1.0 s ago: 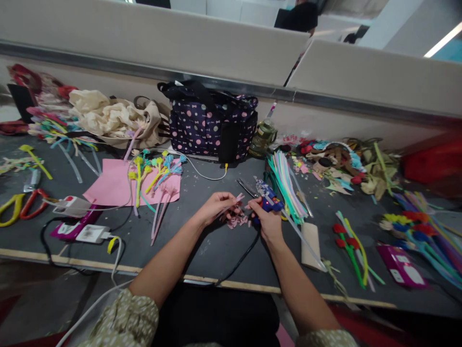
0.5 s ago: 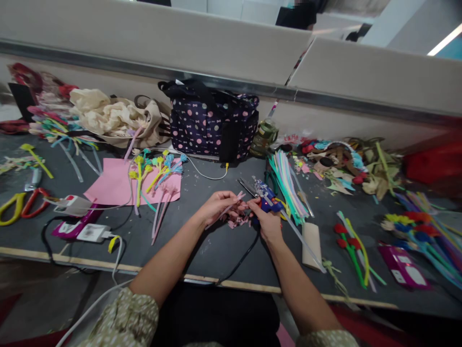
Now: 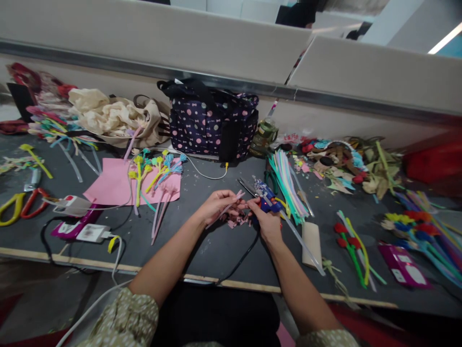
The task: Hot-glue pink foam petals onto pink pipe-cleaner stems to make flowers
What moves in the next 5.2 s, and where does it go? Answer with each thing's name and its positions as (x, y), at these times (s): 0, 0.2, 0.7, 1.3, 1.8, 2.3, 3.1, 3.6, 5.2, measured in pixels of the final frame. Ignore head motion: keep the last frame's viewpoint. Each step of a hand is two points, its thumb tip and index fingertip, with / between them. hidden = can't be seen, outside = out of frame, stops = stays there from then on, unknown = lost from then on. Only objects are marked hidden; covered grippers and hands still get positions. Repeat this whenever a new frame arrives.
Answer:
left hand: (239, 199)/(235, 202) (238, 198)/(235, 201) (243, 205)/(239, 210) (244, 208)/(240, 212) (242, 208)/(240, 212) (242, 207)/(239, 210) (243, 206)/(239, 210) (244, 207)/(239, 211) (240, 199)/(239, 205)

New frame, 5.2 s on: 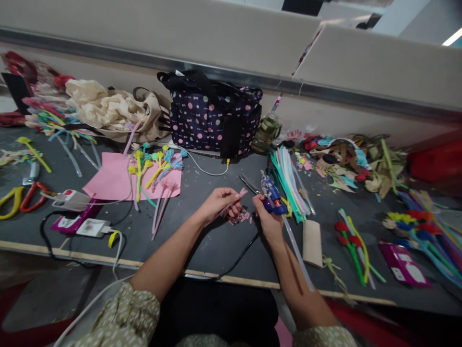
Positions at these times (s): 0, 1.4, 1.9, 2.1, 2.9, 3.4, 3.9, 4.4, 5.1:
blue hot glue gun: (272, 200) (267, 199) (270, 199) (272, 200) (259, 204) (259, 205) (258, 205) (256, 204) (250, 199)
pink pipe-cleaner flower stem: (232, 201) (237, 206) (235, 204) (230, 202) (223, 201) (223, 202) (223, 201) (222, 201) (218, 198)
left hand: (241, 196)/(240, 202) (245, 203)/(241, 208) (244, 200)/(242, 207) (240, 194)/(239, 200) (234, 185)/(232, 189) (235, 186)/(233, 190) (235, 185)/(233, 189) (233, 184)/(231, 189) (226, 180)/(225, 183)
right hand: (256, 200)/(257, 199) (252, 201)/(254, 201) (255, 200)/(255, 198) (257, 200)/(253, 202) (244, 207)/(245, 209) (243, 208)/(244, 210) (242, 207)/(243, 208) (242, 206)/(245, 205) (244, 208)/(245, 204)

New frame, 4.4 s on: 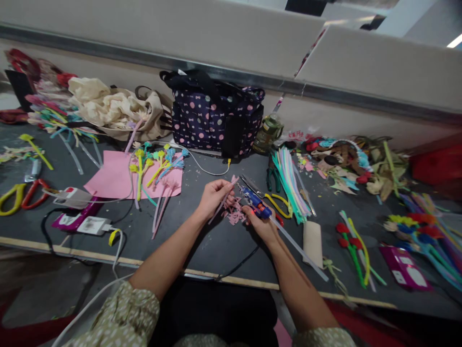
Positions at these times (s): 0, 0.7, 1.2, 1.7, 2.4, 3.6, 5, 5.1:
blue hot glue gun: (257, 204) (250, 199) (245, 198) (252, 198) (264, 198) (269, 199) stops
pink pipe-cleaner flower stem: (223, 200) (218, 197) (220, 199) (222, 200) (226, 206) stops
left hand: (234, 184)/(231, 189) (227, 179)/(226, 183) (228, 181)/(228, 184) (233, 184)/(230, 187) (240, 193)/(240, 197) (242, 195)/(239, 199) (242, 197)/(240, 201) (242, 198)/(240, 204)

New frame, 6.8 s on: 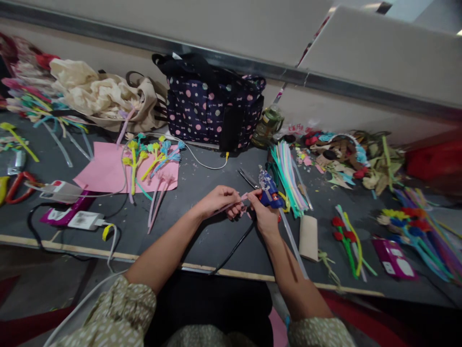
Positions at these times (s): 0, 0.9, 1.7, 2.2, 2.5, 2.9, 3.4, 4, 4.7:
blue hot glue gun: hidden (275, 195) (267, 194) (260, 193) (261, 191) (263, 194) (262, 193) (262, 179) (257, 188)
pink pipe-cleaner flower stem: (230, 205) (230, 200) (218, 191) (212, 179) (212, 178) (218, 170) (218, 168) (222, 180) (222, 186)
left hand: (244, 199)/(242, 206) (242, 194)/(240, 200) (227, 183)/(224, 185) (220, 172)/(217, 173) (221, 168)/(218, 170) (222, 158)/(217, 161) (219, 151)/(219, 153) (228, 165)/(227, 169) (227, 170)/(224, 175)

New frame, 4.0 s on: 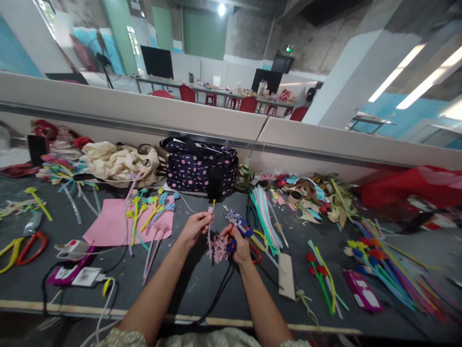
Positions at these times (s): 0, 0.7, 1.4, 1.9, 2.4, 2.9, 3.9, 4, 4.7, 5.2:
blue hot glue gun: (239, 227) (238, 234) (242, 232) (244, 232) (243, 232) (243, 233) (233, 241) (233, 241) (232, 243) (233, 240)
pink pipe-cleaner flower stem: (209, 229) (210, 234) (208, 244) (209, 248) (209, 248) (211, 248) (206, 237) (206, 238) stops
left hand: (213, 218)/(214, 219) (213, 221)/(211, 224) (217, 230)/(215, 233) (221, 236)/(217, 238) (221, 236)/(217, 238) (221, 234)/(216, 235) (211, 226)/(208, 226) (211, 227)/(208, 227) (211, 226)/(208, 227) (210, 224)/(211, 225)
right hand: (233, 227)/(227, 233) (230, 236)/(222, 242) (230, 232)/(233, 233) (230, 232)/(233, 231) (230, 232)/(233, 231) (231, 233)/(232, 232) (225, 243)/(219, 249) (225, 245)/(220, 251) (218, 245)/(217, 249) (220, 241)/(219, 247)

